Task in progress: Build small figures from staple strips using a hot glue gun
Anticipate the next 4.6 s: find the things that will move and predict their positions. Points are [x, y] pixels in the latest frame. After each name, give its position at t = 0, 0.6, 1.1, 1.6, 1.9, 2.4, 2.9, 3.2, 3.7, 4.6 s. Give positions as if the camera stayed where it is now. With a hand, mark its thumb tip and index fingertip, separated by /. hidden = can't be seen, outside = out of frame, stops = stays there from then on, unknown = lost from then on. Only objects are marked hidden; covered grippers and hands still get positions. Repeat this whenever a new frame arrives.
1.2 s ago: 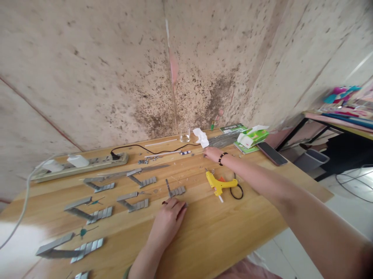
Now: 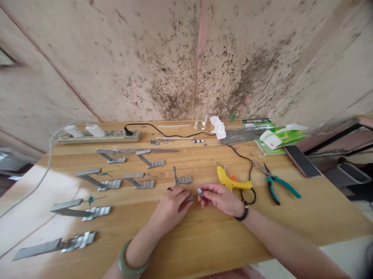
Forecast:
small silver staple block: [200, 192] [196, 199] [196, 199] [198, 201] [197, 203] [197, 206] [190, 196] [189, 194] [188, 192] [196, 201]
left hand: [191, 200]/[194, 197] [191, 201]/[198, 198] [193, 202]/[200, 196] [194, 203]/[199, 201] [196, 207]/[201, 200] [196, 209]/[197, 207] [188, 199]/[192, 195] [186, 193]/[190, 190] [186, 194]/[191, 187] [196, 205]/[201, 197]
right hand: [203, 194]/[197, 190] [198, 202]/[193, 192] [198, 202]/[195, 191] [200, 202]/[196, 191] [201, 202]/[196, 192] [200, 204]/[194, 195] [200, 201]/[195, 193] [200, 202]/[196, 198] [201, 199]/[197, 196] [199, 204]/[197, 202]

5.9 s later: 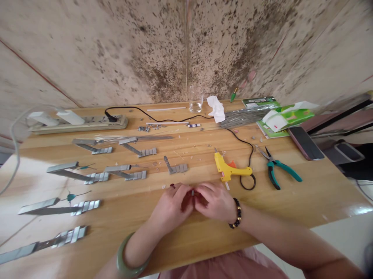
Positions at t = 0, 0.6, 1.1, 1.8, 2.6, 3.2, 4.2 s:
left hand: [189, 197]/[194, 192] [189, 200]/[194, 195] [189, 199]/[193, 194] [190, 200]/[194, 194] [192, 197]/[197, 186] [194, 196]/[198, 188] [192, 205]/[201, 186]
right hand: [197, 196]/[193, 194] [197, 198]/[194, 197] [196, 196]/[193, 195] [197, 196]/[194, 197] [197, 190]/[193, 192] [196, 193]/[194, 197] [197, 201]/[195, 204]

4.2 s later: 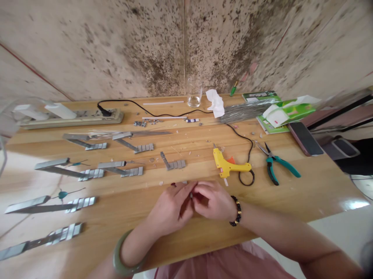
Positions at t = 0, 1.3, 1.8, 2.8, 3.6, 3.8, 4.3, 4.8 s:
small silver staple block: [192, 195] [194, 183] [194, 181] [190, 180] [190, 185] stops
left hand: [190, 202]/[199, 182] [179, 184]/[183, 176] [183, 184]/[185, 184] stops
right hand: [195, 198]/[193, 200] [196, 185]/[196, 184] [195, 183]/[196, 183] [195, 184]/[191, 180] [193, 187]/[191, 186] [193, 185]/[188, 179] [192, 185]/[189, 181] [192, 185]/[189, 183]

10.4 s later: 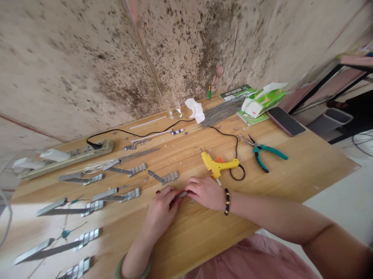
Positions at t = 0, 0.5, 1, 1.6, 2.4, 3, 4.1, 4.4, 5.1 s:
yellow hot glue gun: [217, 167] [217, 167] [217, 167] [217, 167] [217, 167] [214, 165] [210, 193] stops
right hand: [186, 196]/[187, 194] [187, 195]/[185, 190] [188, 196]/[185, 191] [190, 189]/[186, 185] [204, 164]/[200, 162] [225, 167]/[214, 158] [209, 201]/[204, 195] [209, 201]/[207, 198] [211, 203]/[210, 199]

